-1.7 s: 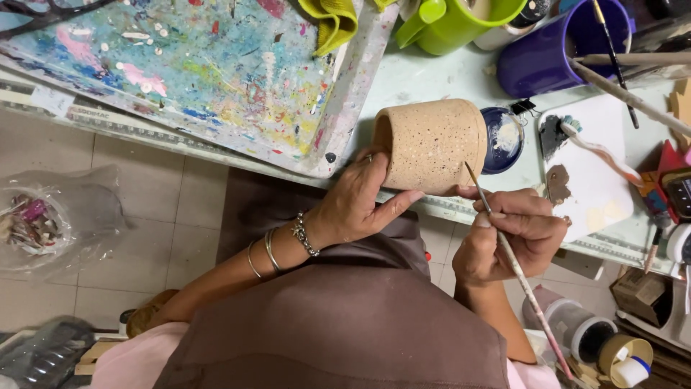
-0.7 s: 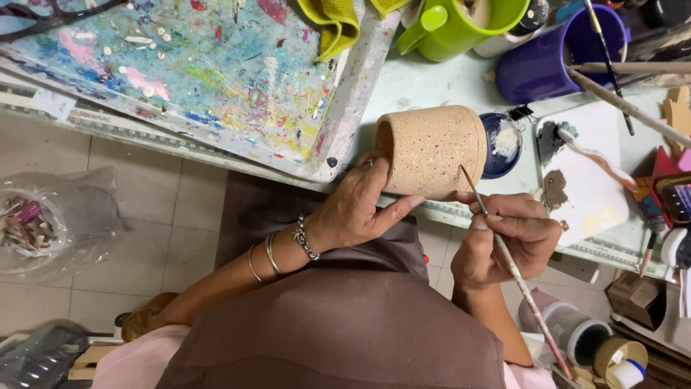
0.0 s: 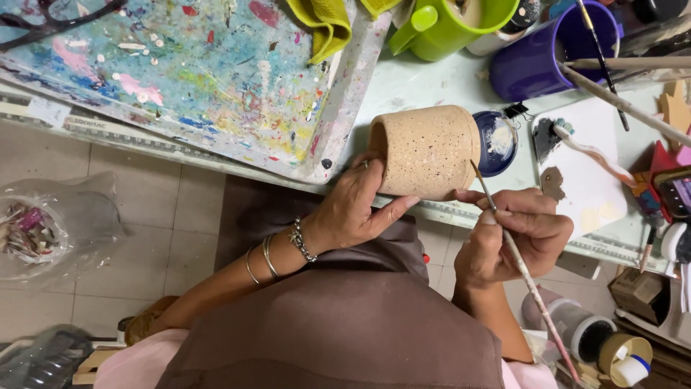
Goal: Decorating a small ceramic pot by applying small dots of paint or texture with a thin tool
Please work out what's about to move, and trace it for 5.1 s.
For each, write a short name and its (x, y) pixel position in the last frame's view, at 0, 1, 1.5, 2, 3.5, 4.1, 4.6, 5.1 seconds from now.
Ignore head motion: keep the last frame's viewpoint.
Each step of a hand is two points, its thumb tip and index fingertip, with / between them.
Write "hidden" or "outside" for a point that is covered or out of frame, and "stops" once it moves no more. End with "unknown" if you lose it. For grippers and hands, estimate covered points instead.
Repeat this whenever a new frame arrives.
thin paintbrush with white and pink handle: (525, 272) (525, 275) (530, 279) (527, 273) (531, 275) (534, 280) (583, 287) outside
left hand: (413, 202)/(391, 173) (412, 202)/(393, 171) (413, 203)/(391, 173) (413, 202)/(394, 165) (414, 202)/(394, 167) (414, 202)/(394, 165) (413, 198)/(393, 163) (410, 198)/(391, 158)
right hand: (491, 210)/(509, 221) (493, 218)/(509, 226) (498, 216)/(518, 229) (493, 216)/(510, 225) (498, 216)/(513, 227) (503, 218)/(520, 228) (567, 237)/(568, 251) outside

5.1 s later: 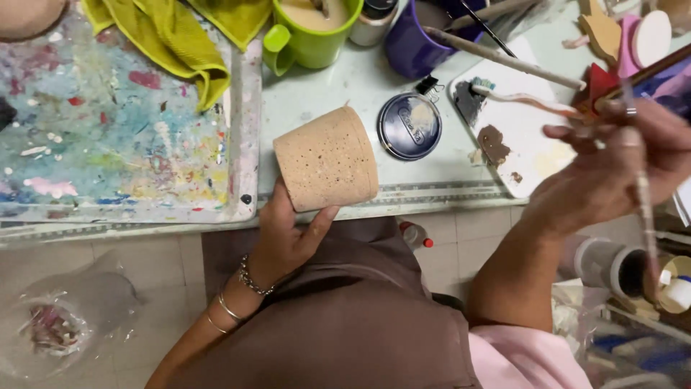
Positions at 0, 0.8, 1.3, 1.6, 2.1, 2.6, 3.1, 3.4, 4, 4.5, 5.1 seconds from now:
thin paintbrush with white and pink handle: (642, 189) (513, 38) outside (588, 71) (547, 210) (544, 205) (543, 204) (549, 204) (548, 211) (457, 274) (392, 276)
left hand: (333, 209)/(306, 176) (333, 210)/(307, 193) (333, 210)/(307, 186) (333, 209)/(307, 179) (332, 207)/(300, 172) (327, 202)/(302, 182) (330, 202)/(303, 183) (331, 205)/(300, 178) (335, 206)/(309, 177) (335, 210)/(303, 194) (320, 213)/(298, 204)
right hand: (626, 129)/(624, 117) (433, 4)/(444, 5) outside (617, 95)/(585, 84) (530, 184)/(534, 185) (515, 171)/(522, 178) (511, 171)/(515, 178) (521, 172)/(528, 178) (524, 177)/(533, 185) (429, 250)/(444, 244) (333, 232)/(353, 232)

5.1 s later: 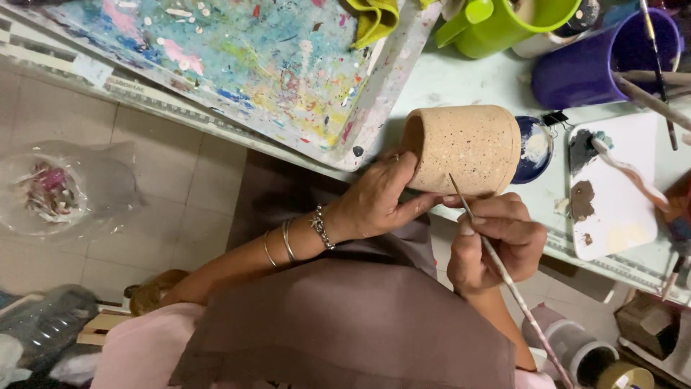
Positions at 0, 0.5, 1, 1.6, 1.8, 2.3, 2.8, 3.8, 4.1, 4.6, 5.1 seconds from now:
thin paintbrush with white and pink handle: (510, 283) (506, 282) (500, 284) (493, 279) (495, 280) (506, 285) (507, 285) (520, 289) (518, 288) (533, 295) (530, 292)
right hand: (461, 220)/(476, 227) (460, 214)/(474, 226) (451, 219)/(465, 227) (447, 215)/(459, 224) (442, 219)/(456, 226) (461, 222)/(474, 230) (465, 217)/(476, 229) (478, 222)/(493, 233) (476, 222)/(492, 233) (492, 226)/(509, 239) (491, 223)/(506, 237)

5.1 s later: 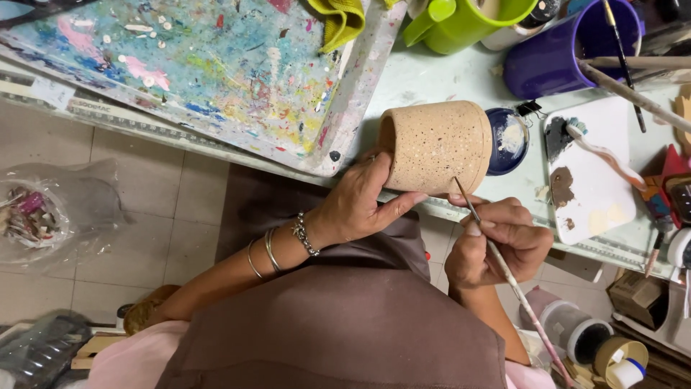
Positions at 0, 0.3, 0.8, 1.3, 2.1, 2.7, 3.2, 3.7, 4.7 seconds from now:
thin paintbrush with white and pink handle: (513, 283) (513, 283) (522, 283) (522, 282) (516, 276) (526, 284) (526, 279) (526, 281) (530, 285)
right hand: (471, 217)/(487, 230) (472, 216)/(487, 231) (482, 216)/(497, 229) (486, 213)/(501, 228) (479, 209)/(492, 222) (494, 226)/(510, 233) (492, 212)/(508, 227) (497, 223)/(513, 233) (493, 223)/(510, 235)

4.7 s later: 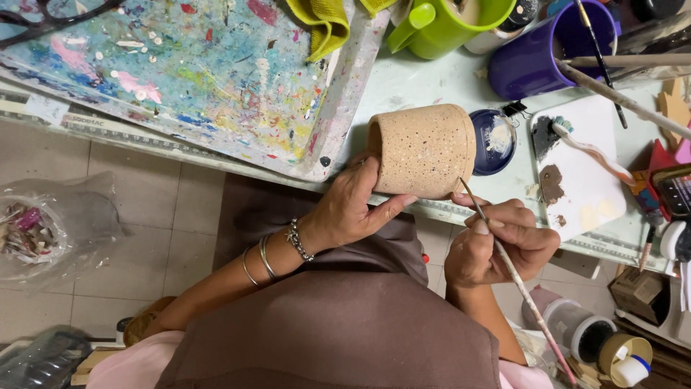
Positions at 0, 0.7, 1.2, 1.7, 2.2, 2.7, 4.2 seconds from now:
right hand: (481, 222)/(498, 233) (484, 221)/(500, 233) (481, 217)/(498, 230) (482, 216)/(499, 229) (493, 224)/(508, 234) (491, 223)/(506, 235) (464, 223)/(480, 235)

